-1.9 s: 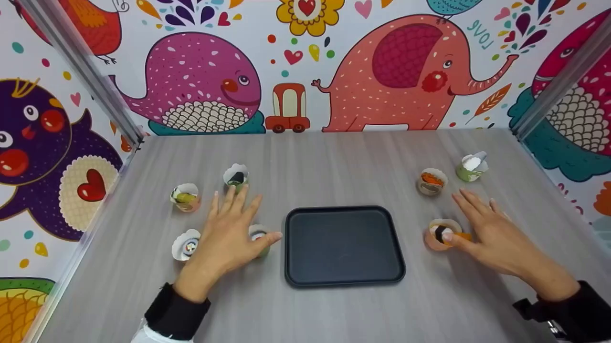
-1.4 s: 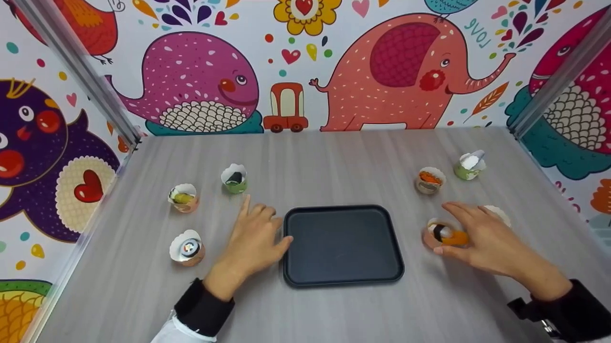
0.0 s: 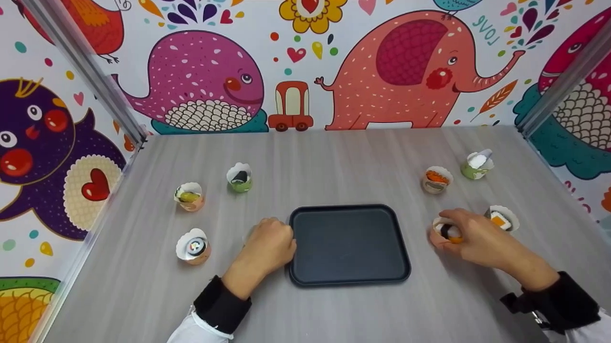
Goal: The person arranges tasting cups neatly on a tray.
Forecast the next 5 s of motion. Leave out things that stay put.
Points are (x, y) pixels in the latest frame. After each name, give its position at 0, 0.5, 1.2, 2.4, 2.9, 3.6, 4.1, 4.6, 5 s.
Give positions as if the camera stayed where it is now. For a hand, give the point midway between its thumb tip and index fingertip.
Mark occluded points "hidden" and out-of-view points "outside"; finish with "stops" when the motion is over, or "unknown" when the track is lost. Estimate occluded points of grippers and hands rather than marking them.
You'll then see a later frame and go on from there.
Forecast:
peach paper cup with orange and white nigiri sushi: (446, 232) (440, 225) (399, 216) (313, 219) (300, 221) stops
right hand: (437, 236) (432, 229) (392, 220) (307, 223) (296, 224) (310, 215) (362, 192) (433, 190) (480, 200)

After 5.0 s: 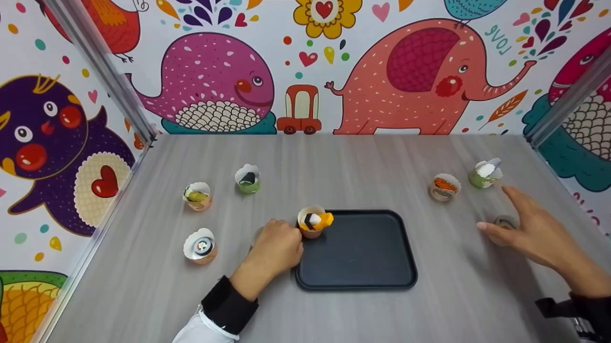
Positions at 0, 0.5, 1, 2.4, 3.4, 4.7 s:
paper cup with square orange-centered sushi: (504, 229) (504, 229) (507, 230) (497, 224) (426, 216) (356, 212)
right hand: (489, 209) (503, 225) (500, 233) (488, 227) (420, 219) (352, 217)

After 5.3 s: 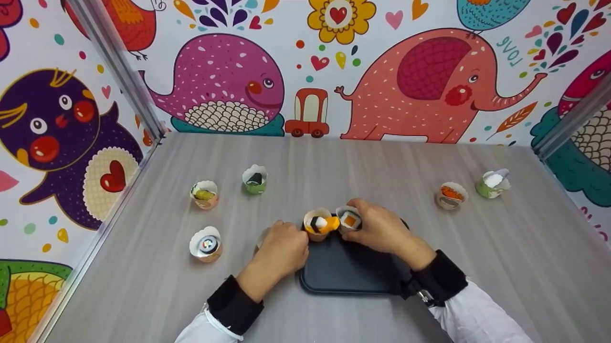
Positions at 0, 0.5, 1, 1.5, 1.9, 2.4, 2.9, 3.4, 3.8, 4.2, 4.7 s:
right hand: (345, 226) (341, 227) (360, 221) (404, 207) (439, 197) (453, 192) (450, 194) stops

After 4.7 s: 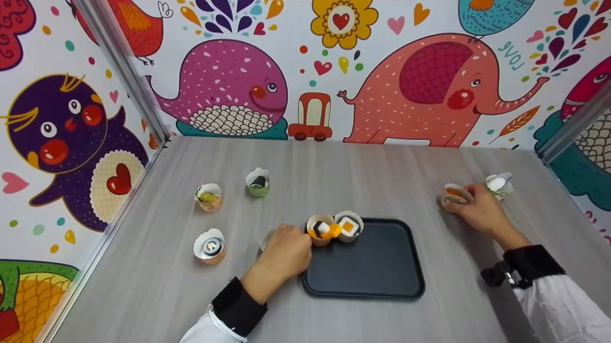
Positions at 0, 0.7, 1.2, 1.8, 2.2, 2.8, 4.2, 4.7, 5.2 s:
brown paper cup with orange roe sushi: (455, 197) (449, 195) (427, 198) (403, 210) (389, 220) (379, 228) stops
right hand: (452, 202) (444, 200) (422, 203) (398, 215) (384, 226) (374, 235) (431, 202) (476, 191) (499, 188)

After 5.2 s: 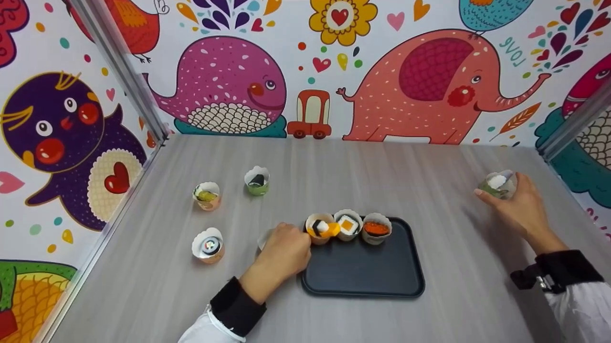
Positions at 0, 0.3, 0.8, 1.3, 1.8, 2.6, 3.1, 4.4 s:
green paper cup with white sushi: (496, 186) (498, 185) (499, 183) (497, 183) (499, 182) (502, 183) (494, 188) (440, 212)
right hand: (499, 186) (504, 186) (501, 186) (495, 189) (495, 190) (500, 188) (488, 193) (433, 219)

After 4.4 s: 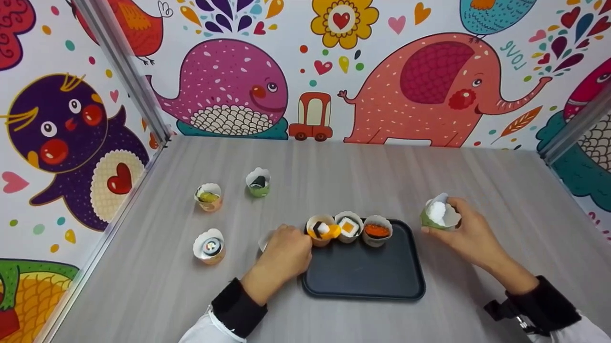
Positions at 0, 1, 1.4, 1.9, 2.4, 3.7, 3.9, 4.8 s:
green paper cup with white sushi: (440, 214) (409, 231) (407, 231) (405, 231) stops
left hand: (302, 254) (302, 254) (301, 254) (302, 254) (302, 254) (300, 255) (300, 256) (286, 235)
right hand: (433, 221) (402, 237) (400, 237) (398, 239) (404, 238) (415, 259) stops

